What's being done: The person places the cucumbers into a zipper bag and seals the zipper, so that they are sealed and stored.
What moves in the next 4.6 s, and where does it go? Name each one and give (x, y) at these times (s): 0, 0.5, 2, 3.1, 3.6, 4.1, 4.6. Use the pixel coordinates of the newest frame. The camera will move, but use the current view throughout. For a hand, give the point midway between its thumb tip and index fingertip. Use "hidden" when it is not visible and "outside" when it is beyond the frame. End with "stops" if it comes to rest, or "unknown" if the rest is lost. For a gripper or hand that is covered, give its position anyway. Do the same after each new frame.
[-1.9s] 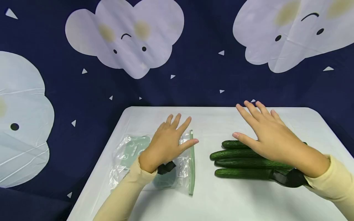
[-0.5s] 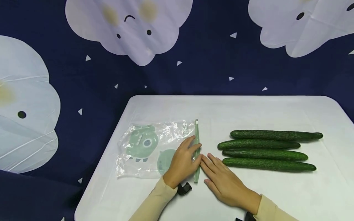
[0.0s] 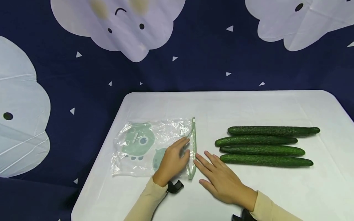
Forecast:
green cucumber: (267, 160) (267, 160) (267, 160) (267, 160) (267, 160) (267, 160) (268, 172)
left hand: (190, 145) (182, 147) (175, 147) stops

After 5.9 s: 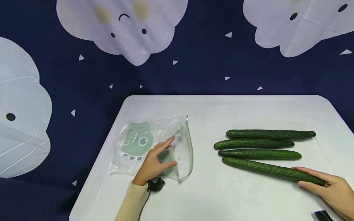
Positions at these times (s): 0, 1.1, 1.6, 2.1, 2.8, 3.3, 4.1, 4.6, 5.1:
clear zipper bag with green print: (152, 149) (150, 148) (146, 143) (149, 145) (149, 146) (149, 144) (151, 136) (148, 142) (148, 142)
green cucumber: (273, 171) (215, 160) (206, 156) (193, 154) (182, 155) (174, 155) (167, 149) (169, 150) (169, 151)
left hand: (175, 152) (174, 153) (170, 150) (172, 150) (172, 150) (171, 149) (167, 146) stops
right hand: (298, 174) (238, 159) (226, 155) (207, 153) (197, 154) (187, 155) (178, 156) (185, 150) (185, 154)

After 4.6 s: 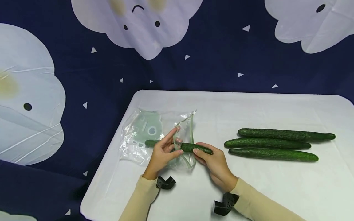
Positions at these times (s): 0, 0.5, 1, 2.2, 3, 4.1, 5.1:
clear zipper bag with green print: (159, 138) (159, 137) (158, 139) (161, 135) (162, 135) (165, 135) (169, 135)
green cucumber: (179, 147) (180, 147) (174, 150) (170, 153) stops
right hand: (196, 148) (196, 151) (193, 149) (191, 153) (192, 150) (203, 136) (320, 150)

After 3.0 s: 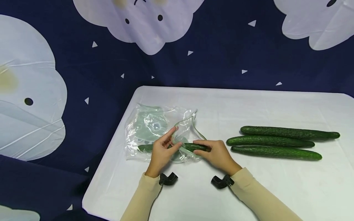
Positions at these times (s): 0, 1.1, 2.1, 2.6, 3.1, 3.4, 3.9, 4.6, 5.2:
clear zipper bag with green print: (164, 133) (167, 133) (171, 132) (171, 132) (170, 132) (169, 133) stops
green cucumber: (277, 152) (277, 152) (277, 152) (276, 153) (273, 158) (274, 159) (275, 155) (248, 146) (226, 142)
right hand: (194, 148) (206, 134) (324, 149) (315, 155) (298, 161) (300, 162) (303, 159) (275, 150) (251, 145)

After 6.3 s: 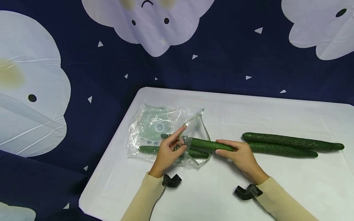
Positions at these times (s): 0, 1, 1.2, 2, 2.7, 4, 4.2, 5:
green cucumber: (197, 143) (179, 140) (177, 141) stops
right hand: (219, 146) (196, 142) (194, 143) (196, 142) (283, 140) (305, 155) (305, 156) (306, 153)

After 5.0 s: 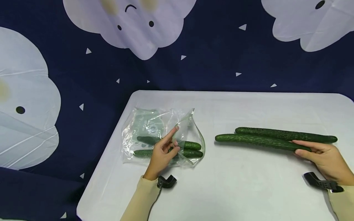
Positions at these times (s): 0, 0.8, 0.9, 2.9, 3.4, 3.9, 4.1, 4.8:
green cucumber: (263, 142) (247, 140) (243, 139) (186, 133) (174, 134) (171, 133) (172, 132) (167, 131)
right hand: (297, 145) (279, 145) (275, 145) (211, 134) (200, 134) (194, 134) (192, 134) (187, 133)

